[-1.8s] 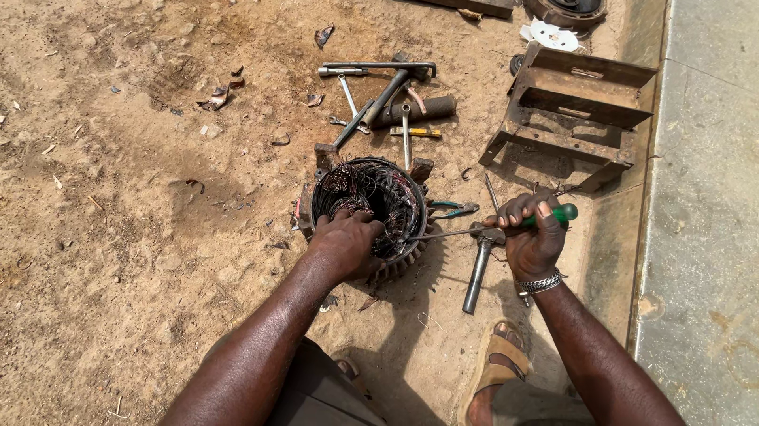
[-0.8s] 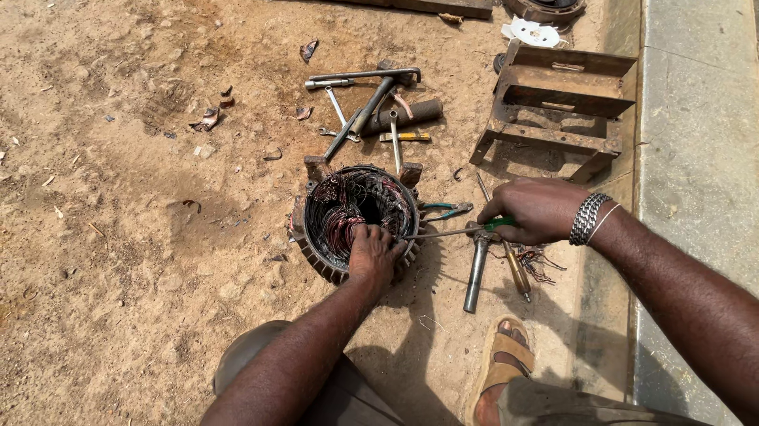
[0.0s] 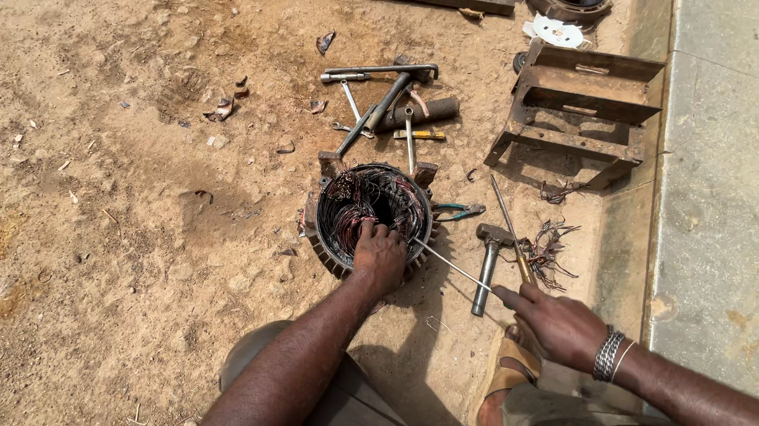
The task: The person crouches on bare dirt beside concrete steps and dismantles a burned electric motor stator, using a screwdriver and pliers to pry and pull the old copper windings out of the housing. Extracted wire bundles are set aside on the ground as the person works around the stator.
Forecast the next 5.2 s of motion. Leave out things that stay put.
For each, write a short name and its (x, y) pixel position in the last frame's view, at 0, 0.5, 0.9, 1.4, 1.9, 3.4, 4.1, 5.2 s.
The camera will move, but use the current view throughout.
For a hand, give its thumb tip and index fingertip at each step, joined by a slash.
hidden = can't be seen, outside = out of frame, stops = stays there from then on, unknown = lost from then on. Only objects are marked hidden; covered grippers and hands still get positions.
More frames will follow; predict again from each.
green-handled screwdriver: (489, 289) (450, 300) (455, 254) (472, 205) (384, 169) (469, 181) (492, 177) (492, 177)
teal-handled pliers: (460, 212) (460, 212) (460, 212) (460, 212) (460, 212) (460, 212) (450, 217) (442, 183)
motor stator with copper windings: (372, 220) (373, 222) (373, 223) (381, 225) (374, 232) (374, 230) (382, 233) (378, 223)
left hand: (396, 265)/(395, 242) (410, 234)/(406, 203) (371, 186)/(348, 163) (319, 207)/(305, 219) (312, 213)/(295, 224) (311, 214)/(296, 223) (318, 195)/(310, 204) (402, 159)/(378, 112)
right hand: (511, 328)/(499, 286) (458, 337)/(458, 294) (483, 281)/(473, 252) (545, 165)/(532, 158) (362, 180)/(364, 180) (438, 175)/(431, 172) (462, 224)/(447, 206) (457, 179)/(452, 177)

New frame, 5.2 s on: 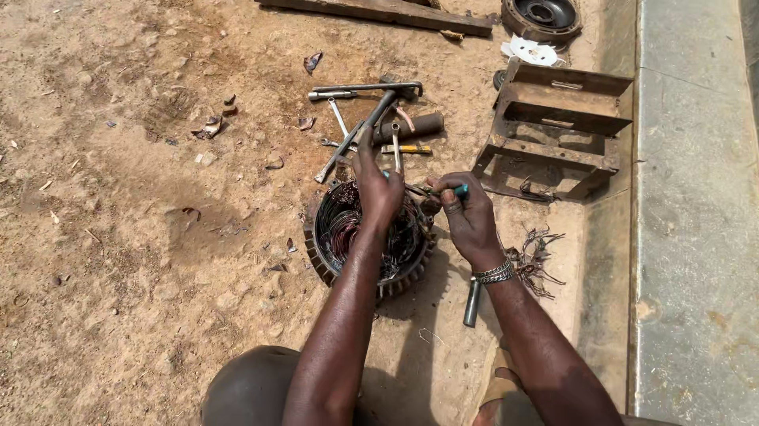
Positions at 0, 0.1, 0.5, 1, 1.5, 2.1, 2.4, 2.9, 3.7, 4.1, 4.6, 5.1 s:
teal-handled pliers: (429, 194) (427, 205) (417, 212) (414, 225) hidden hidden hidden hidden (503, 168) (443, 212) (454, 211) (454, 213)
motor stator with copper windings: (370, 237) (370, 237) (370, 237) (370, 237) (370, 237) (370, 237) (370, 237) (370, 237) (357, 242) (343, 247) (346, 248) (371, 238)
left hand: (390, 173)/(365, 128) (378, 171)/(367, 116) (395, 164)/(408, 120) (386, 178)/(391, 141) (446, 225)/(391, 148) (425, 221)/(357, 166) (407, 216)/(358, 175) (419, 227)/(386, 181) (393, 228)/(389, 210) (359, 232)/(357, 236) (335, 295)/(338, 288) (357, 243)/(344, 220)
right hand: (444, 190)/(439, 188) (438, 206)/(436, 203) (437, 222)/(433, 220) (422, 234)/(422, 232) (398, 211)/(402, 173) (377, 214)/(376, 186) (367, 218)/(368, 182) (375, 214)/(380, 195) (470, 157)/(477, 168) (423, 220)/(424, 209) (436, 226)/(430, 201) (469, 210)/(467, 191)

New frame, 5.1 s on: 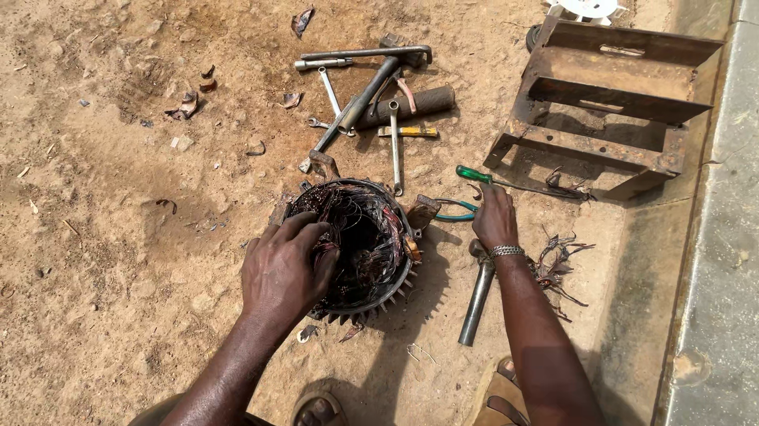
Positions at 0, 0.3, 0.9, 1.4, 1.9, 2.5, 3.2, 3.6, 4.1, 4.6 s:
green-handled screwdriver: (484, 179) (474, 188) (380, 295) (368, 298) (507, 288) (496, 281) (491, 308) (447, 303) (453, 287) (472, 282)
motor stator with copper windings: (350, 248) (356, 249) (363, 239) (361, 237) (363, 235) (365, 234) (359, 238) (360, 238) (373, 237) (370, 238)
left hand: (331, 256)/(318, 226) (320, 237)/(282, 220) (343, 221)/(301, 210) (349, 213)/(306, 202) (359, 213)/(308, 197) (356, 211)/(307, 200) (359, 210)/(307, 202) (359, 210)/(306, 197) (310, 207)/(303, 211) (299, 210)/(298, 209)
right hand: (483, 201)/(483, 178) (477, 192)/(474, 179) (526, 315)/(506, 312) (398, 323)/(418, 323) (672, 253)/(614, 289) (553, 298)/(550, 284) (522, 367)/(522, 324) (447, 345)/(448, 342) (468, 304)/(465, 303) (258, 313)/(295, 313)

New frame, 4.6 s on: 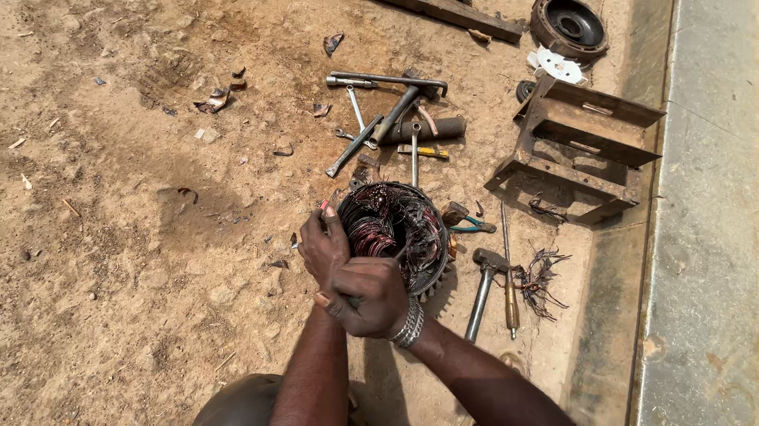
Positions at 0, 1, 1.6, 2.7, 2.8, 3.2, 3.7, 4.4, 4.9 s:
green-handled screwdriver: (494, 279) (514, 274) stops
teal-handled pliers: (474, 226) (466, 230) (466, 207) (438, 212) (423, 214) (494, 232) (471, 222) (428, 221) (413, 221)
motor stator with copper windings: (391, 241) (381, 253) (385, 241) (387, 243) (385, 243) (378, 242) (377, 239) (386, 245) (386, 245)
left hand: (332, 210)/(319, 212) (326, 219)/(304, 224) (333, 206)/(309, 212) (338, 209)/(309, 215) (336, 207)/(306, 213) (414, 221)/(411, 217) (383, 291)/(383, 296) (395, 179)/(387, 162) (380, 184)/(378, 163)
right hand: (325, 292)/(350, 297) (457, 243)/(443, 230) (504, 192)/(525, 190) (480, 176)/(465, 179) (471, 165)/(455, 184) (516, 211)/(533, 212) (493, 206)/(504, 198) (441, 208)/(451, 211) (436, 212)/(433, 211)

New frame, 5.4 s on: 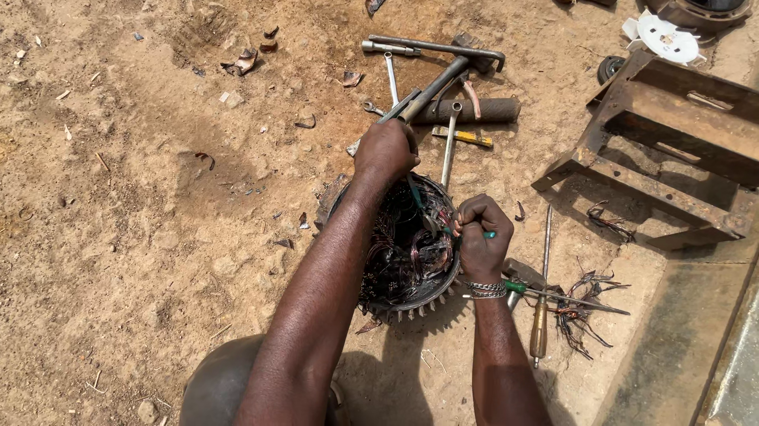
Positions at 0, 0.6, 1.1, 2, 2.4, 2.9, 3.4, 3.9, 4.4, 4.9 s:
green-handled screwdriver: (551, 296) (551, 296) (551, 296) (551, 296) (551, 296) (551, 296) (556, 296) (553, 258) (508, 259) (411, 302)
teal-handled pliers: (434, 221) (434, 216) hidden hidden (551, 229) (502, 244) (509, 241) stops
motor stator with copper windings: (393, 246) (393, 246) (393, 246) (393, 246) (392, 242) (367, 232) (384, 236) (395, 242) (394, 247) (389, 254)
left hand: (415, 163)/(410, 156) (417, 160)/(410, 155) (482, 217)/(423, 146) (460, 218)/(431, 160) (434, 218)/(428, 196) (389, 222)/(380, 228) (362, 298)/(379, 289) (407, 262)/(407, 222) (406, 233)/(395, 211) (399, 219)/(394, 200)
right hand: (468, 224)/(466, 223) (461, 216)/(457, 212) (469, 199)/(447, 147) (433, 189)/(413, 185) (500, 189)/(507, 198) (468, 230)/(457, 209) (461, 285)/(476, 267) (532, 253)/(539, 252) (577, 267)/(546, 277) (397, 315)/(416, 318)

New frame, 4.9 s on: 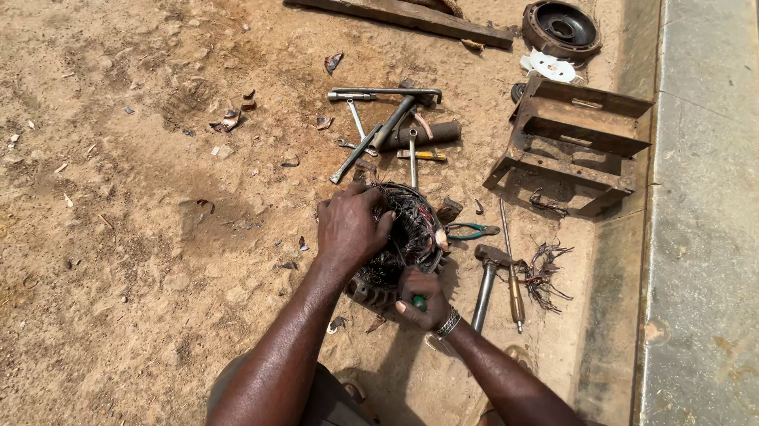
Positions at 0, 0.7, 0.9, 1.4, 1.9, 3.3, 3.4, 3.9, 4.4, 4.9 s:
green-handled screwdriver: (409, 282) (532, 256) (550, 263) (551, 267) (544, 270) (502, 294) (494, 300) (497, 291) (450, 266) (466, 246)
left hand: (387, 220)/(380, 207) (440, 229)/(429, 222) (450, 221)/(432, 207) (440, 229)/(429, 231) (396, 197)/(360, 160) (328, 203)/(305, 214) (329, 208)/(316, 224) (348, 205)/(311, 221) (333, 214)/(313, 225) (343, 219)/(322, 231)
right hand: (397, 306)/(413, 307) (619, 248)/(595, 268) (644, 268)/(612, 285) (655, 288)/(615, 298) (648, 290)/(605, 300) (537, 321)/(513, 291) (531, 332)/(511, 302) (532, 314)/(514, 299) (470, 294)/(460, 269) (539, 245)/(521, 254)

